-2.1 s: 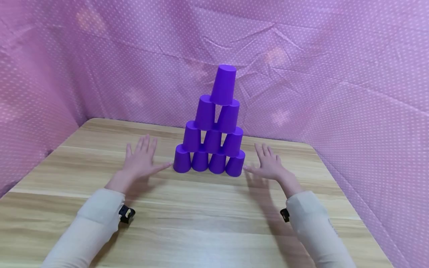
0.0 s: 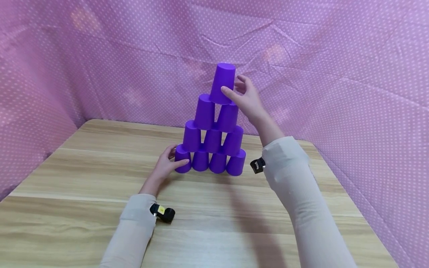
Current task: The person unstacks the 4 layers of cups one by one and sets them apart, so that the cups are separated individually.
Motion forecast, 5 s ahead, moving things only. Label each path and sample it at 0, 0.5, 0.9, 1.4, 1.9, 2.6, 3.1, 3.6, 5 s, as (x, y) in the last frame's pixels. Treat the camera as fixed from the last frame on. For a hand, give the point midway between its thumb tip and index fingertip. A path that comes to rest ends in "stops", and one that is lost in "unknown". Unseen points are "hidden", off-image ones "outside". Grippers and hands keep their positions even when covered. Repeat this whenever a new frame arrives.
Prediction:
purple plastic cup: (223, 83) (222, 83) (223, 83) (226, 82) (237, 78) (259, 88) (270, 107) (273, 123) (275, 148)
right hand: (227, 82) (224, 77) (221, 78) (225, 76) (237, 73) (259, 82) (269, 101) (272, 119) (275, 145)

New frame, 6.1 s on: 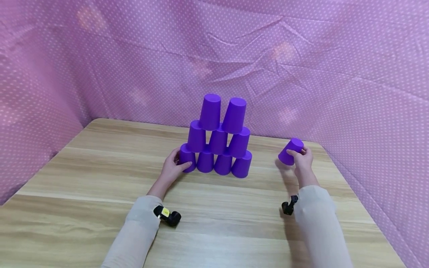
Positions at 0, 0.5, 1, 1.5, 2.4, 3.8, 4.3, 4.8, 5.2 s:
right hand: (291, 148) (290, 150) (288, 151) (286, 151) (292, 141) (273, 113) (254, 109) (241, 108) (231, 109)

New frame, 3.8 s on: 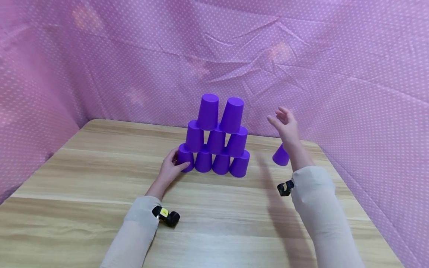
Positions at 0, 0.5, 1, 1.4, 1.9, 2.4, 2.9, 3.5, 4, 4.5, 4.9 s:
purple plastic cup: (232, 115) (232, 115) (232, 115) (232, 115) (231, 115) (236, 116) (252, 120) (271, 132) (281, 145) (294, 153) (301, 160)
right hand: (270, 112) (251, 109) (238, 108) (229, 109) (228, 109) (235, 109) (251, 113) (270, 125) (279, 138) (292, 146) (301, 153)

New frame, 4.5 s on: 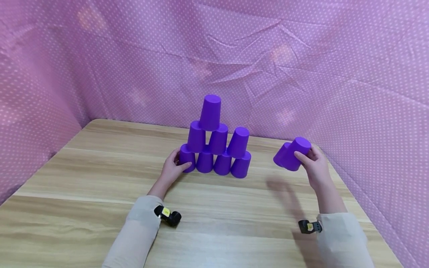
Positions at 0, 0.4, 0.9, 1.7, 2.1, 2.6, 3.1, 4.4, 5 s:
purple plastic cup: (295, 154) (302, 161) (306, 164) (310, 160) (311, 158) (312, 159) (313, 160) (307, 160) (311, 159)
right hand: (293, 148) (302, 155) (305, 159) (311, 153) (313, 152) (313, 152) (314, 154) (309, 155) (318, 148)

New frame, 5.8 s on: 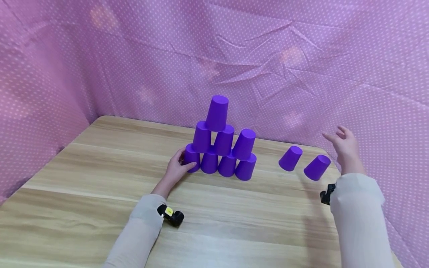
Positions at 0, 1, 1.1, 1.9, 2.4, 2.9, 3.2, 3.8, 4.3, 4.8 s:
purple plastic cup: (217, 113) (217, 113) (217, 113) (217, 113) (217, 113) (217, 113) (217, 114) (220, 110) (231, 107) (254, 107)
right hand: (327, 127) (277, 112) (274, 111) (245, 108) (229, 105) (217, 106) (215, 105) (219, 102) (230, 99) (253, 100)

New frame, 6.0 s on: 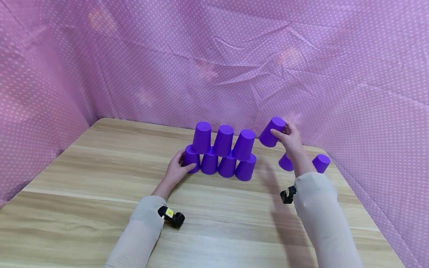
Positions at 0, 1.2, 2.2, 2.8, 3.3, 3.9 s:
purple plastic cup: (272, 132) (266, 147) (263, 148) stops
right hand: (271, 125) (267, 140) (264, 141) (262, 143) (264, 140) (271, 131)

